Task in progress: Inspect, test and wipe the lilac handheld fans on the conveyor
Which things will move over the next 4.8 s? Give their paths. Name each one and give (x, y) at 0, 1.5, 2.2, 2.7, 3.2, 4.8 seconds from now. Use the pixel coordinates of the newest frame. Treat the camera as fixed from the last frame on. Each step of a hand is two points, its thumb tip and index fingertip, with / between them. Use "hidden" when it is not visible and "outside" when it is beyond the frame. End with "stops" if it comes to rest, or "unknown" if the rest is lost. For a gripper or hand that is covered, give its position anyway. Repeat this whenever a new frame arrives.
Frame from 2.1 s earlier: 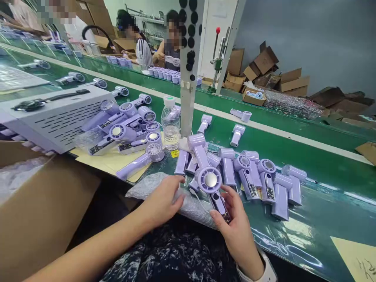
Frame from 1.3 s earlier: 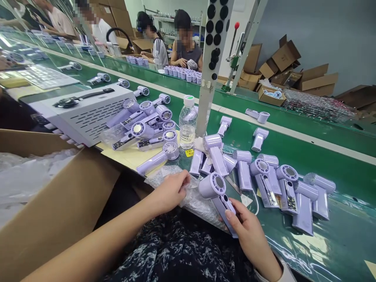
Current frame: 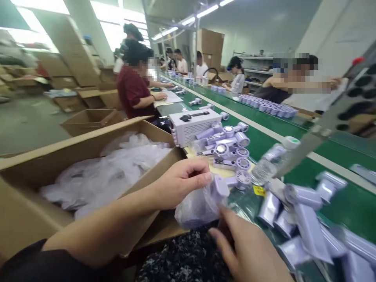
lilac handheld fan: (213, 196) (294, 245) outside outside (280, 248) hidden
translucent plastic bag: (195, 208) (218, 177) (250, 212) (284, 204) (254, 196) hidden
left hand: (211, 172)/(198, 183) (216, 172)/(214, 155) (247, 187)/(253, 186) (272, 214)/(281, 213) (263, 214)/(261, 210) unknown
right hand: (213, 229)/(209, 212) outside/(308, 239) outside/(309, 267) outside/(319, 271) (288, 280)/(284, 247) unknown

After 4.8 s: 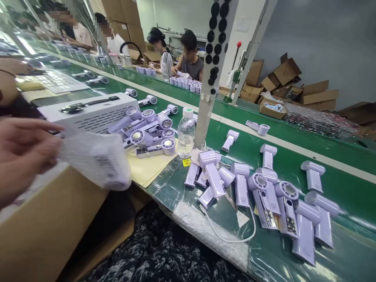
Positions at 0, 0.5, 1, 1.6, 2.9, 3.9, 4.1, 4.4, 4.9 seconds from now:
lilac handheld fan: (268, 155) (268, 155) (275, 151) (191, 186) (183, 168) (194, 179) (198, 174) (199, 182) (195, 182)
lilac handheld fan: (313, 174) (313, 174) (288, 150) (212, 182) (205, 163) (234, 181) (252, 186) (249, 195) (246, 195)
white charging cable: (235, 240) (235, 240) (235, 240) (228, 197) (207, 217) (224, 230) stops

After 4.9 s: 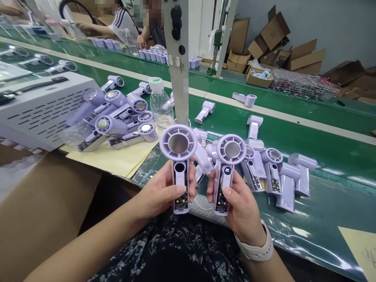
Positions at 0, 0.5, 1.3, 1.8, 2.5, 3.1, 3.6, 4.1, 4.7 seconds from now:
lilac handheld fan: (179, 164) (182, 165) (168, 169) (174, 177) (149, 167) (144, 177) (161, 183) (168, 189) (170, 191)
lilac handheld fan: (227, 168) (225, 173) (210, 179) (198, 182) (176, 163) (171, 170) (190, 179) (195, 175) (196, 178)
left hand: (188, 187)/(194, 164) (190, 183)/(193, 175) (179, 178)/(186, 168) (155, 173)/(185, 186) (164, 182)/(166, 170) (157, 197)/(160, 178) (171, 213)/(174, 188) (189, 220)/(196, 194) (186, 222)/(199, 194)
right hand: (222, 184)/(214, 173) (222, 183)/(214, 175) (209, 189)/(203, 173) unknown

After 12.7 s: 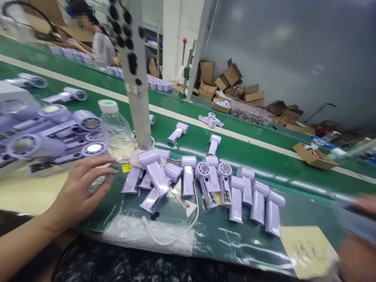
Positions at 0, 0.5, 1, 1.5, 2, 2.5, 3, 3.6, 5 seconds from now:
lilac handheld fan: (177, 133) (177, 133) (178, 131) (129, 175) (44, 210) (46, 189) hidden hidden (106, 184)
lilac handheld fan: (214, 144) (214, 144) (187, 129) (134, 157) (89, 197) (94, 176) outside outside (113, 176)
white charging cable: (173, 240) (173, 240) (173, 240) (173, 240) (193, 228) (203, 220) (190, 231) (199, 225) (179, 214)

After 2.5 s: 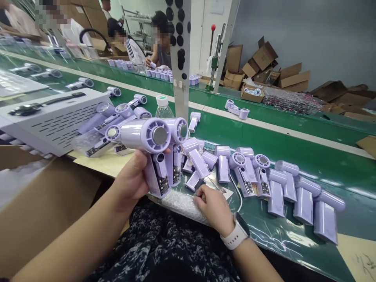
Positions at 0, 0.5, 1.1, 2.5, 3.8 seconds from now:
lilac handheld fan: (152, 150) (75, 150) (2, 161) (177, 154) (170, 156)
lilac handheld fan: (175, 145) (118, 139) (69, 141) (189, 145) (190, 148)
white charging cable: (240, 202) (249, 206) (253, 203) (232, 194) (229, 194)
left hand: (141, 150)/(164, 146) (50, 153)/(103, 144) outside/(51, 149) (155, 145)/(188, 161) (147, 141)/(184, 161)
right hand: (196, 198)/(195, 200) (180, 202)/(177, 209) (196, 208)/(197, 209) (188, 196)/(188, 212) (198, 192)/(197, 210)

